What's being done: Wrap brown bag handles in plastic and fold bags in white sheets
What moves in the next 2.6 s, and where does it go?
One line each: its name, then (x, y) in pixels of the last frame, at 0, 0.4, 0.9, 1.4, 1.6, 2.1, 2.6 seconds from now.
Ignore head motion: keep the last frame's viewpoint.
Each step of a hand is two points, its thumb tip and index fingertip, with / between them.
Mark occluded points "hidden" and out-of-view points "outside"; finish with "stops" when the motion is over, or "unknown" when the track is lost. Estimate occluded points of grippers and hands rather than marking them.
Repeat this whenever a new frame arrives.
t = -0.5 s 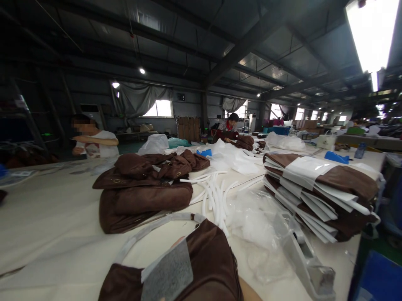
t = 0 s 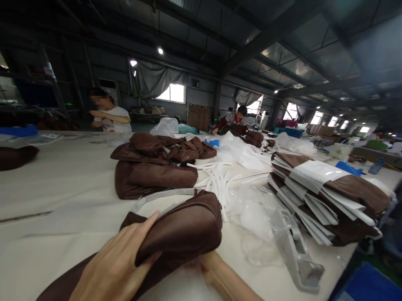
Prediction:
brown handbag with wrapped handle: (163, 242) (181, 280) (188, 269) (192, 263) (191, 253) (194, 253) (198, 255)
left hand: (155, 248)/(159, 215) outside/(171, 253) outside/(150, 286) outside/(147, 289) outside/(144, 292) outside outside

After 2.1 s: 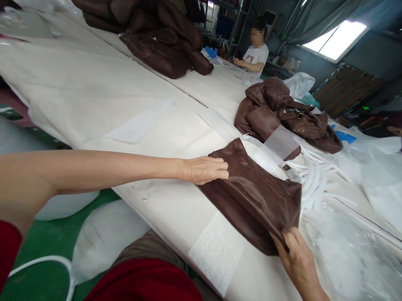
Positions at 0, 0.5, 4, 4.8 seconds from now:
brown handbag with wrapped handle: (251, 196) (253, 201) (243, 189) (249, 182)
folded white foam sheet: (218, 125) (218, 125) (207, 131) (218, 194)
left hand: (219, 177)/(219, 183) (208, 173)/(211, 181) (217, 122)/(215, 116) (226, 155)/(223, 149)
right hand: (276, 236)/(277, 238) (278, 244)/(274, 232) unknown

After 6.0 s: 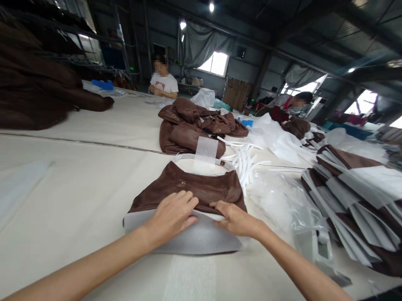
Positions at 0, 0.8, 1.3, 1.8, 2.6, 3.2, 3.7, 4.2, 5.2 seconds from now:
brown handbag with wrapped handle: (192, 196) (195, 199) (196, 200) (210, 199) (199, 200) (206, 205) (201, 211) (195, 212) (195, 212)
long translucent white wrapping strip: (192, 278) (192, 278) (192, 278) (192, 278) (192, 278) (192, 278) (192, 278) (192, 278) (199, 145)
folded white foam sheet: (192, 236) (193, 233) (194, 231) (190, 240) (187, 243) (171, 252) (211, 260) stops
white foam tube: hidden (247, 166) (248, 142) (174, 270) (202, 229) hidden hidden hidden hidden
right hand: (215, 224)/(207, 208) (242, 167)/(245, 169) (247, 158)/(249, 160) (225, 259)/(223, 262) (220, 239)/(212, 235) (237, 236)/(212, 227) (237, 245)/(210, 245) (232, 255)/(209, 248) (204, 153)/(208, 159)

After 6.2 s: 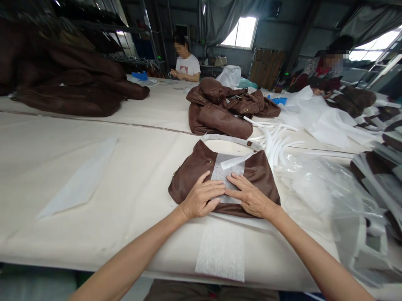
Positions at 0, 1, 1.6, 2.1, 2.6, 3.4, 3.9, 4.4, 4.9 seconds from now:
piece of clear tape: hidden hidden hidden hidden hidden hidden outside (362, 289) (236, 189)
left hand: (217, 197)/(226, 190) (221, 207)/(226, 201) (221, 198)/(223, 200) (218, 189)/(216, 184) (228, 209)/(237, 190) unknown
right hand: (239, 196)/(223, 189) (232, 269)/(213, 256) (231, 189)/(238, 200) (229, 187)/(236, 194) (242, 182)/(246, 183) (400, 242)/(393, 254) outside (366, 281)/(370, 300) (246, 193)/(247, 199)

